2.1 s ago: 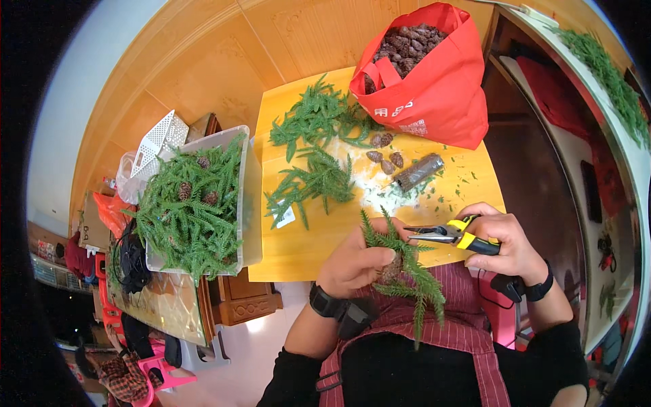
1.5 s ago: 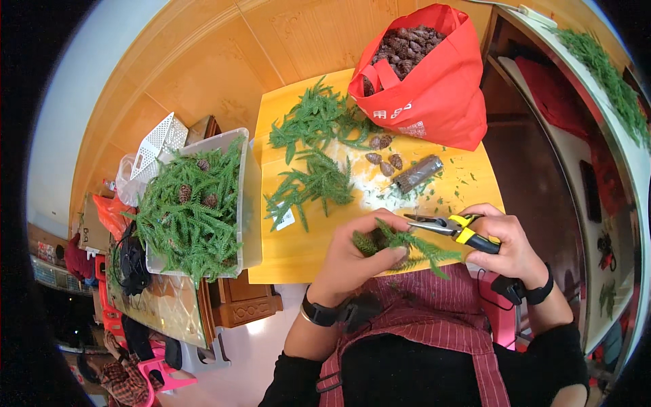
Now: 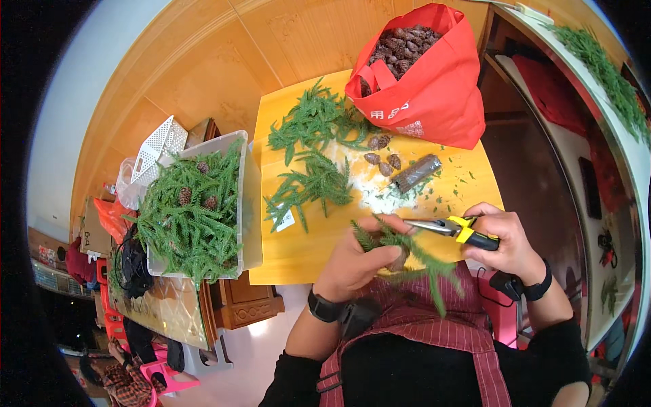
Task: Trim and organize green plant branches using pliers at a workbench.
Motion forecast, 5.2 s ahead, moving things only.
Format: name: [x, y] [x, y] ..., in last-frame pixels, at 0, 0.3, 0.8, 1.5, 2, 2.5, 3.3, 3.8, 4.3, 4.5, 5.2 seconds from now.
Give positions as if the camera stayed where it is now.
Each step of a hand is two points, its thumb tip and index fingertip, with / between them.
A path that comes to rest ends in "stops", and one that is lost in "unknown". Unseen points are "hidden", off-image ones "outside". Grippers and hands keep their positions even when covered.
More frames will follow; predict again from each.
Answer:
yellow and black needle-nose pliers: [459, 230] [457, 225] [460, 231] [464, 225] [462, 229] [462, 228] [456, 235] [452, 233] [449, 244] [450, 248] [468, 252]
small green wreath with pine cone: [405, 254] [399, 236] [398, 264] [399, 239] [398, 241] [396, 241] [395, 245] [391, 243] [386, 245] [391, 250] [387, 252]
left hand: [394, 254]/[402, 222] [399, 242]/[401, 218] [381, 254]/[399, 230] [400, 245]/[405, 220] [399, 247]/[403, 223] [396, 249]/[394, 229] [389, 246]/[387, 231] [386, 244]/[382, 230] [383, 245]/[381, 228] [387, 250]/[384, 232] [390, 255]/[393, 242]
right hand: [464, 261]/[478, 247] [462, 255]/[478, 243] [465, 260]/[472, 242] [468, 254]/[483, 241] [472, 261]/[481, 242] [468, 258]/[480, 243] [472, 264]/[490, 246] [467, 263]/[485, 244] [468, 248]/[468, 258] [475, 244]/[479, 264] [502, 273]/[493, 287]

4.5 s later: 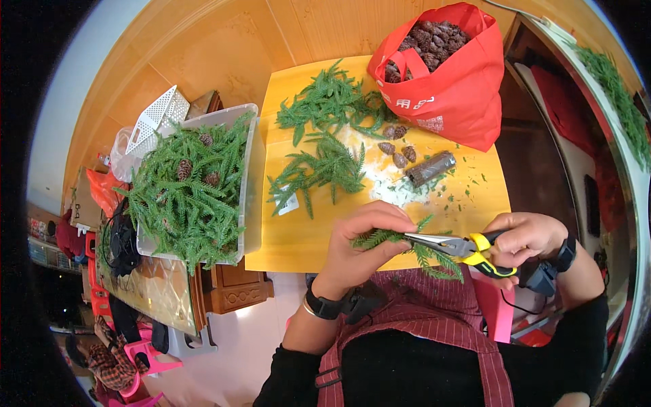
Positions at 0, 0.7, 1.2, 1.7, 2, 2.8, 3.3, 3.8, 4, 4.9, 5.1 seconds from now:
yellow and black needle-nose pliers: [470, 249] [489, 255] [499, 231] [472, 222] [471, 221] [473, 226] [468, 227] [471, 229] [472, 226] stops
left hand: [408, 246]/[409, 227] [413, 252]/[419, 238] [403, 248]/[404, 231] [405, 237]/[402, 222] [408, 233]/[402, 221] [403, 237]/[397, 230] [403, 241]/[398, 230] [407, 245]/[399, 235] stops
right hand: [496, 248]/[496, 268] [521, 279]/[509, 292] [510, 287]/[510, 266] [484, 258]/[495, 233] [484, 255]/[495, 234] [490, 252]/[501, 237] [481, 263]/[497, 244] [483, 256]/[499, 241] [487, 266]/[495, 245] [486, 250]/[498, 231] [489, 246]/[502, 233]

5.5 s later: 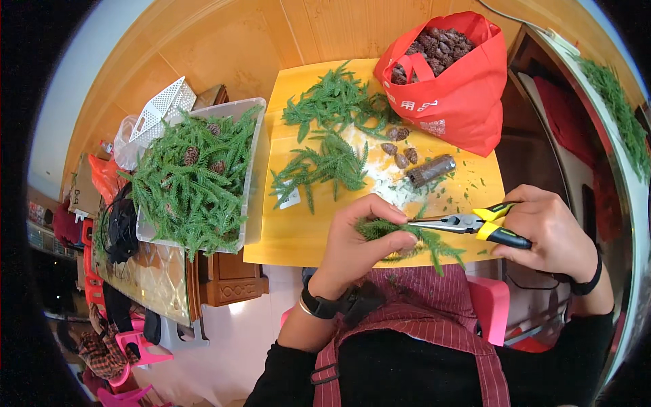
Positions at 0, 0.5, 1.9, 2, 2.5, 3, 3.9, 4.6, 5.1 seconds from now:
yellow and black needle-nose pliers: [477, 224] [469, 223] [473, 231] [473, 230] [477, 230] [477, 231] [488, 183] [450, 165] [463, 182]
small green wreath with pine cone: [412, 237] [409, 247] [408, 243] [410, 243] [397, 233] [401, 232] [406, 207] [410, 194] [212, 165]
left hand: [412, 238]/[401, 224] [398, 236]/[392, 218] [410, 247]/[407, 226] [410, 247]/[407, 226] [408, 239]/[403, 225] [412, 246]/[400, 205] [400, 214]/[391, 186] [405, 197]/[392, 173] [185, 168]/[175, 141]
right hand: [499, 250]/[516, 232] [485, 261]/[498, 241] [484, 261]/[502, 248] [484, 261]/[502, 248] [486, 260]/[495, 244] [484, 253]/[497, 241] [490, 230]/[477, 212] [453, 205]/[441, 200] [459, 211]/[451, 207]

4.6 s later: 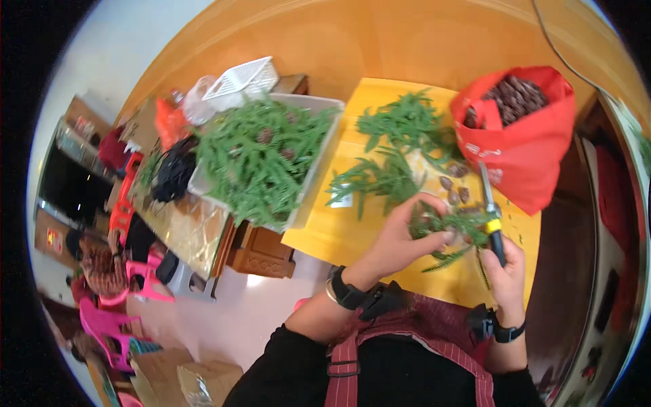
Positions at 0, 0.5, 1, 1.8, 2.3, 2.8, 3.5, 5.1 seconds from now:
yellow and black needle-nose pliers: [491, 215] [500, 232] [489, 238] [498, 227] [516, 237] stops
small green wreath with pine cone: [451, 230] [285, 151] [231, 127] stops
green artificial pine branch: [400, 181] [400, 181] [400, 181] [400, 181] [409, 189] [435, 206] [453, 231] [454, 231]
left hand: [445, 231]/[440, 207] [264, 147]/[259, 120] [215, 99]/[191, 82] [402, 177]/[403, 152] [400, 183]/[400, 176] [418, 199]/[419, 192] [451, 243]/[446, 200] [449, 228]/[452, 213]
right hand: [484, 251]/[475, 243] [489, 259]/[484, 253] [482, 264]/[475, 260] [497, 250]/[500, 259] [510, 260]/[517, 256] [491, 251]/[498, 235] [471, 237]/[470, 214] [473, 235]/[471, 220]

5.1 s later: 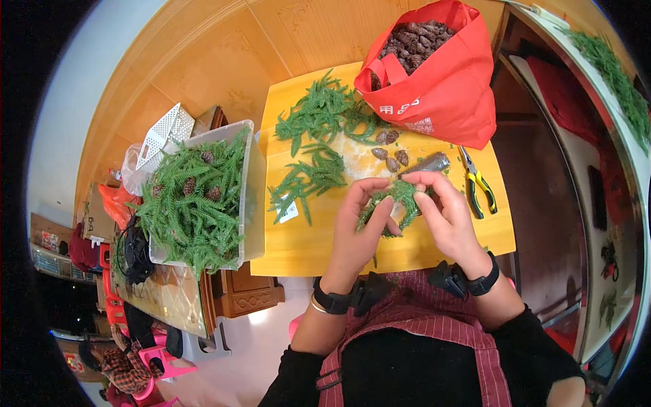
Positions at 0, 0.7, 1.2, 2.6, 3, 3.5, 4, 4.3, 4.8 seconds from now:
green artificial pine branch: [398, 201] [395, 206] [388, 211] [399, 223] [400, 223] [401, 227] [405, 223] [413, 218] [406, 233]
left hand: [389, 201]/[387, 184] [373, 206]/[365, 181] [346, 204]/[351, 197] [406, 217]/[399, 191] [401, 207]/[397, 179] [402, 210]/[397, 183] [404, 219]/[403, 211] [411, 230]/[411, 220] [408, 226]/[415, 197]
right hand: [419, 196]/[411, 183] [427, 188]/[417, 169] [429, 204]/[419, 189] [407, 207]/[403, 175] [410, 200]/[407, 177] [410, 205]/[407, 187] [417, 199]/[418, 197] [418, 197]/[420, 205] [416, 214]/[412, 203]

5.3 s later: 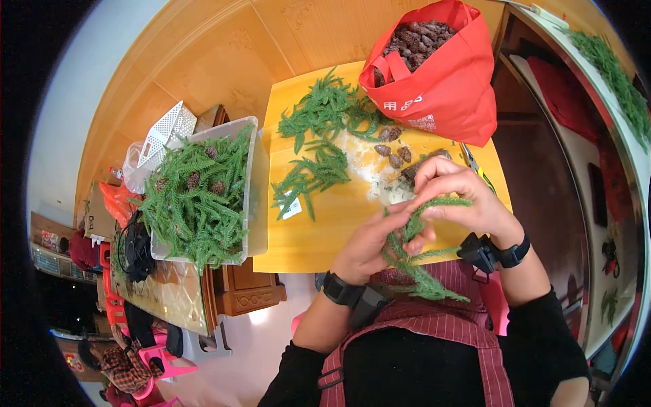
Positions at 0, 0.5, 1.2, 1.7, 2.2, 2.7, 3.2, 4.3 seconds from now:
green artificial pine branch: [411, 236] [407, 240] [387, 222] [396, 220] [407, 216] [409, 220] [400, 218] [410, 220]
left hand: [403, 212]/[421, 199] [407, 211]/[417, 204] [341, 177]/[340, 172] [381, 196]/[374, 188] [400, 213]/[395, 203] [403, 222]/[403, 211] [385, 198]/[380, 187] [403, 207]/[400, 200]
right hand: [426, 217]/[418, 206] [428, 212]/[422, 203] [463, 202]/[441, 203] [442, 202]/[444, 194] [416, 210]/[416, 180] [419, 211]/[419, 200] [426, 208]/[428, 194] [415, 214]/[411, 183]

